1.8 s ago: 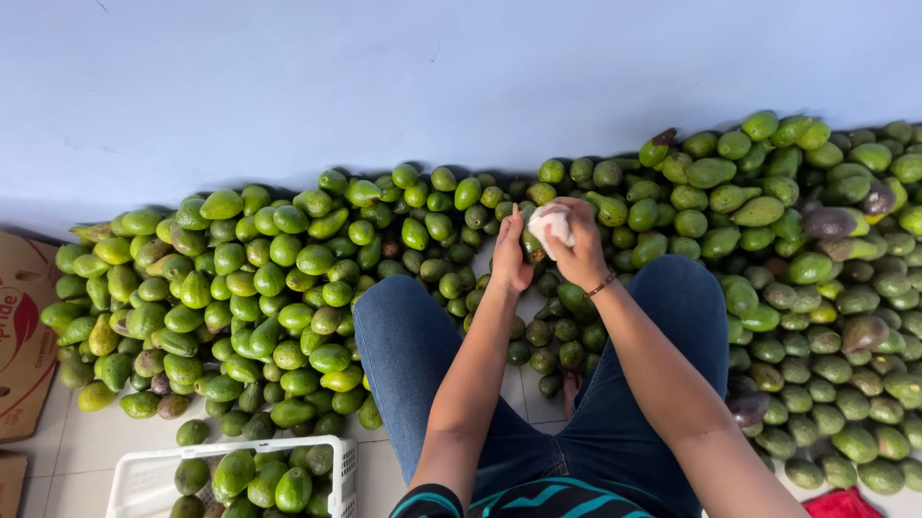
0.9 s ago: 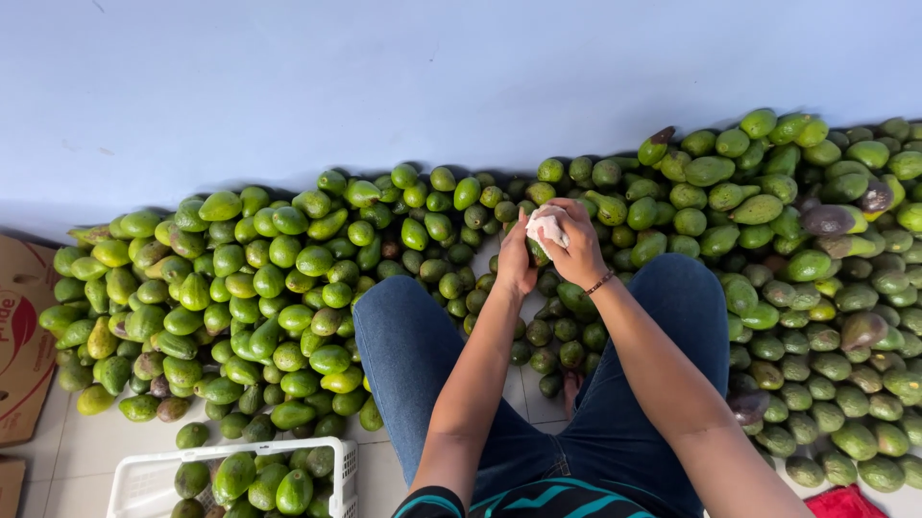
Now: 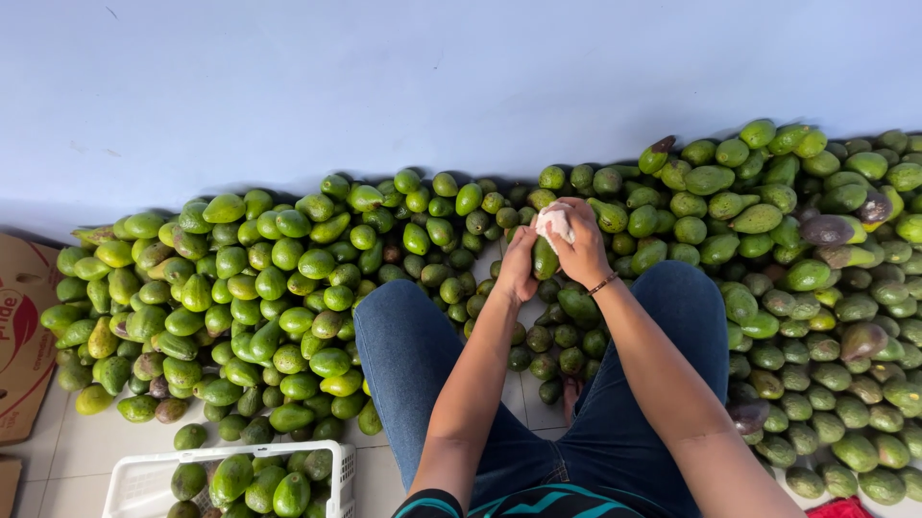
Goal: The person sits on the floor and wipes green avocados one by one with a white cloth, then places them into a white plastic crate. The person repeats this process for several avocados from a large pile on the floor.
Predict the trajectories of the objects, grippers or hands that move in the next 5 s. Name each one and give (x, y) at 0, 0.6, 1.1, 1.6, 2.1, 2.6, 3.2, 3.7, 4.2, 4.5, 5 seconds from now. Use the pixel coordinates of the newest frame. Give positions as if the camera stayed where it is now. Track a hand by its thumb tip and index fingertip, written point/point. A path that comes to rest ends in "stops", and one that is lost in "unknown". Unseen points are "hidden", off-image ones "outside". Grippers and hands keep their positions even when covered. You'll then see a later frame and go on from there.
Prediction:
white cloth: (553, 222) (538, 244) (546, 234) (567, 217) (545, 235) (579, 223) (567, 223) (566, 226) (565, 221) (572, 215) (563, 227)
green avocado: (545, 256) (527, 239) (537, 250) (547, 252) (529, 237) (548, 234) (540, 238) (532, 234) (545, 242) (546, 240) (540, 233)
left hand: (536, 223)/(541, 239) (519, 216)/(528, 214) (528, 218)/(531, 211) (534, 217)/(554, 231) (520, 217)/(547, 220) (524, 217)/(542, 220) (529, 215)/(536, 208) (511, 211)/(527, 210) (532, 216)/(537, 205) stops
right hand: (549, 221)/(550, 214) (531, 248)/(529, 238) (538, 234)/(539, 227) (566, 213)/(570, 209) (537, 235)/(541, 226) (583, 209)/(581, 204) (569, 216)/(565, 215) (566, 215)/(564, 209) (564, 214)/(568, 205) (569, 207)/(573, 205) (562, 222)/(563, 214)

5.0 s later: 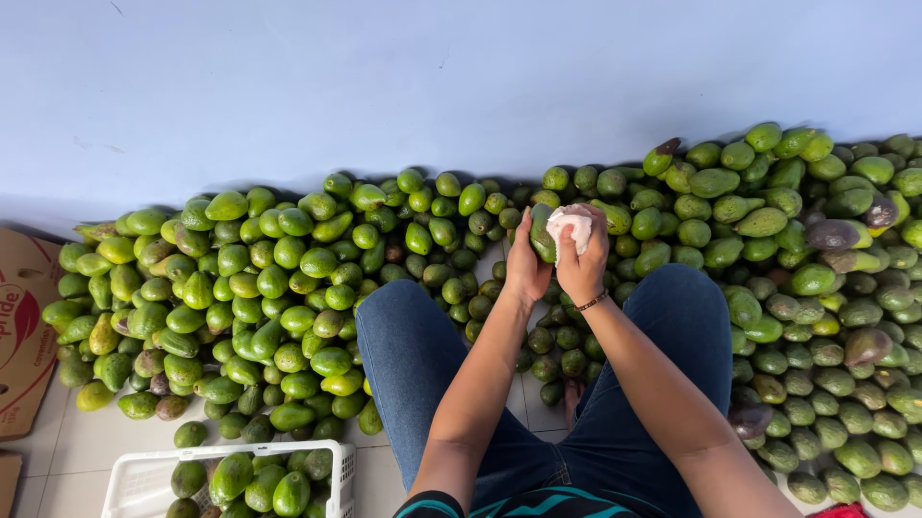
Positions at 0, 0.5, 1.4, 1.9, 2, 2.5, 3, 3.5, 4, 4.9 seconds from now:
white cloth: (568, 229) (585, 220) (588, 226) (575, 222) (581, 220) (573, 226) (586, 225) (549, 240) (587, 217) (595, 212)
green avocado: (543, 235) (557, 246) (542, 233) (548, 237) (552, 238) (540, 232) (554, 237) (534, 224) (564, 247) (573, 247)
left hand: (529, 216)/(541, 207) (551, 225)/(560, 214) (517, 205)/(537, 200) (526, 218)/(531, 222) (531, 219)/(532, 221) (537, 220)/(524, 222) (540, 223)/(526, 219) (520, 212)/(541, 212) (545, 219)/(566, 230) (563, 222)/(572, 227)
right hand: (566, 224)/(567, 216) (583, 212)/(586, 206) (597, 206)/(592, 205) (573, 216)/(579, 217) (575, 211)/(586, 209) (563, 219)/(577, 213) (596, 199)/(591, 202) (540, 246)/(546, 230) (586, 207)/(587, 203) (593, 203)/(593, 195)

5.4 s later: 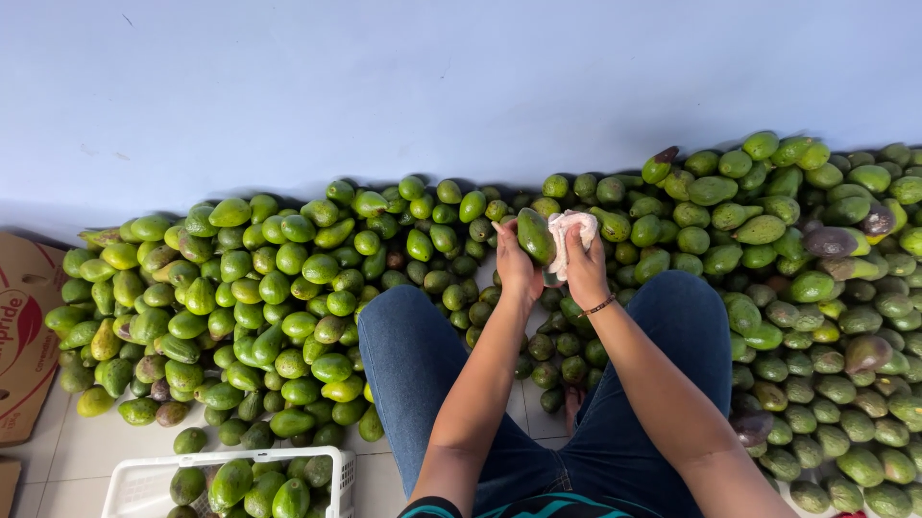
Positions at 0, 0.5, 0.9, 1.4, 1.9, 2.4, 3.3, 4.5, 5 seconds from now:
white cloth: (571, 233) (583, 225) (589, 224) (576, 230) (587, 229) (561, 241) (584, 246) (579, 251) (585, 246)
green avocado: (534, 236) (548, 234) (566, 255) (553, 252) (556, 254) (541, 259) (379, 251) hidden hidden
left hand: (496, 228)/(521, 220) (562, 231)/(547, 221) (562, 236)/(562, 227) (547, 226)/(548, 230) (549, 230)/(557, 229) (557, 275)/(536, 205) (365, 239)/(365, 232) (227, 482)/(213, 494) unknown
right hand: (567, 223)/(563, 215) (575, 221)/(586, 213) (590, 216)/(592, 205) (574, 217)/(574, 208) (596, 209)/(592, 203) (546, 231)/(552, 224) (598, 212)/(593, 215) (597, 213)/(585, 216) (602, 213)/(594, 215)

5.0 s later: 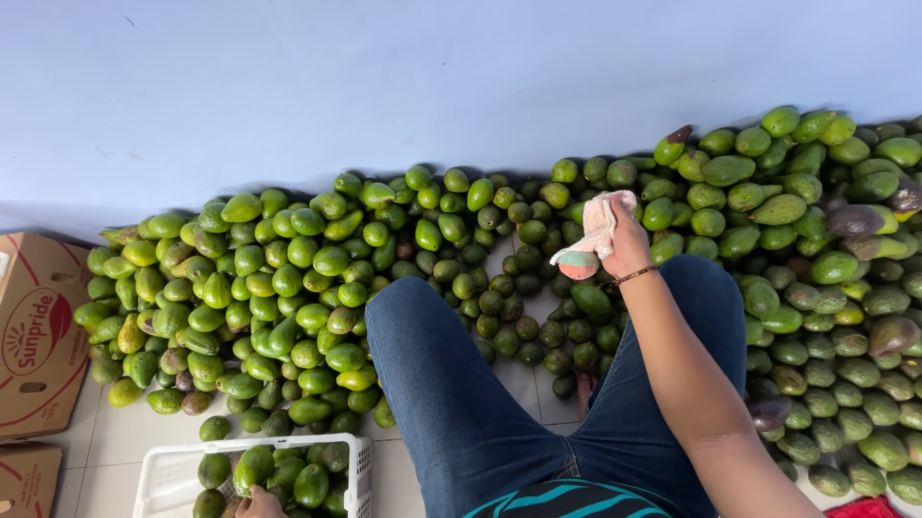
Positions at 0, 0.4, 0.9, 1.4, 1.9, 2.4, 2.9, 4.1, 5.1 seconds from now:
white cloth: (594, 235) (593, 236) (595, 232) (599, 226) (610, 222) (600, 221) (600, 220) (547, 238) (550, 233)
green avocado: (529, 258) (529, 258) (529, 258) (529, 258) (529, 258) (529, 258) (541, 241) (526, 230) (525, 235)
right hand: (611, 200)/(603, 202) (614, 199)/(604, 200) (613, 193)/(605, 197) (617, 191)/(609, 196) (627, 187)/(618, 192) (620, 186)/(610, 191) (618, 185)/(607, 192) (537, 256)/(539, 227) (550, 229)/(553, 217)

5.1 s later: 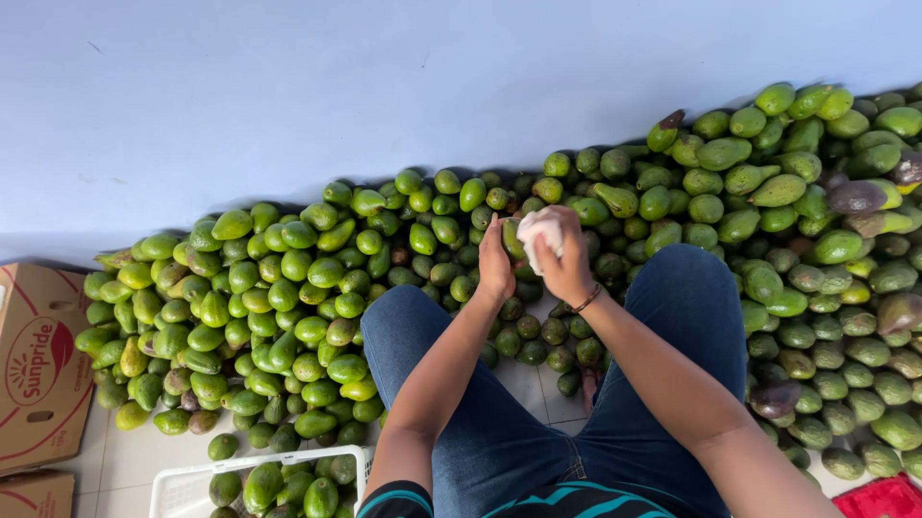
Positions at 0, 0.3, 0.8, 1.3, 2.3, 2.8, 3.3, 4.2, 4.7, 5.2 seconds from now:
green avocado: (514, 237) (521, 247) (518, 242) (536, 250) (531, 241) (536, 251) (524, 248) (536, 253) (523, 250) (539, 250)
left hand: (495, 219)/(515, 216) (511, 226)/(529, 229) (499, 220)/(517, 216) (524, 233)/(536, 232) (512, 220)/(527, 218) (523, 229)/(530, 225) (511, 222)/(521, 216) (526, 230)/(533, 226) (506, 223)/(523, 227) (525, 231)/(529, 242)
right hand: (539, 230)/(541, 218) (527, 227)/(534, 224) (539, 224)/(543, 214) (548, 212)/(557, 208) (562, 207)/(565, 204) (549, 214)/(552, 211) (532, 226)/(540, 223) (543, 217)/(548, 215) (535, 229)/(536, 223) (548, 210)/(548, 212)

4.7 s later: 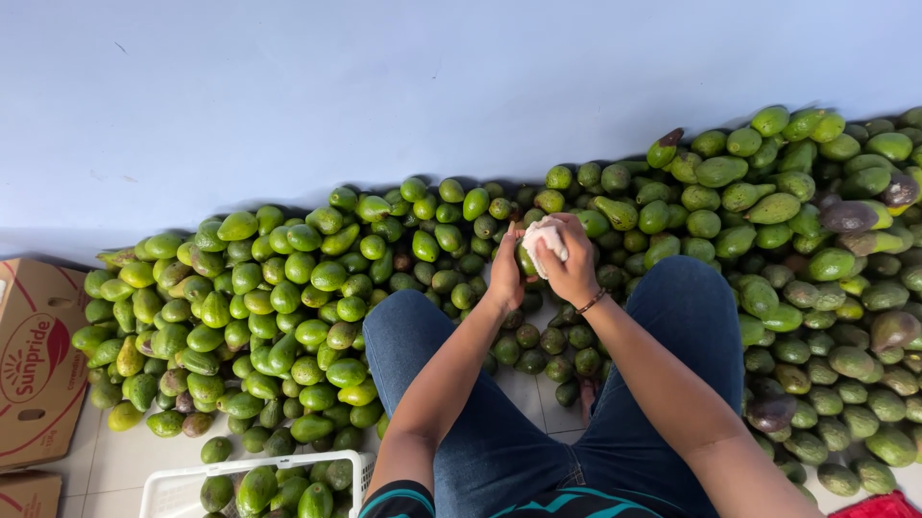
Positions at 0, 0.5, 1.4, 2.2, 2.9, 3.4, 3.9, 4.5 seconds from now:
green avocado: (526, 258) (542, 258) (547, 264) (544, 262) (537, 258) (536, 251) (530, 252) (523, 250)
left hand: (511, 230)/(527, 235) (529, 239)/(532, 250) (528, 242)/(549, 243) (544, 245)/(542, 249) (519, 235)/(538, 240) (501, 233)/(533, 237) (518, 229)/(512, 231) (508, 233)/(510, 226)
right hand: (540, 235)/(541, 230) (553, 218)/(552, 220) (556, 218)/(557, 218) (553, 218)/(552, 220) (551, 222)/(555, 220) (561, 216)/(559, 222) (539, 219)/(546, 217) (533, 235)/(539, 227)

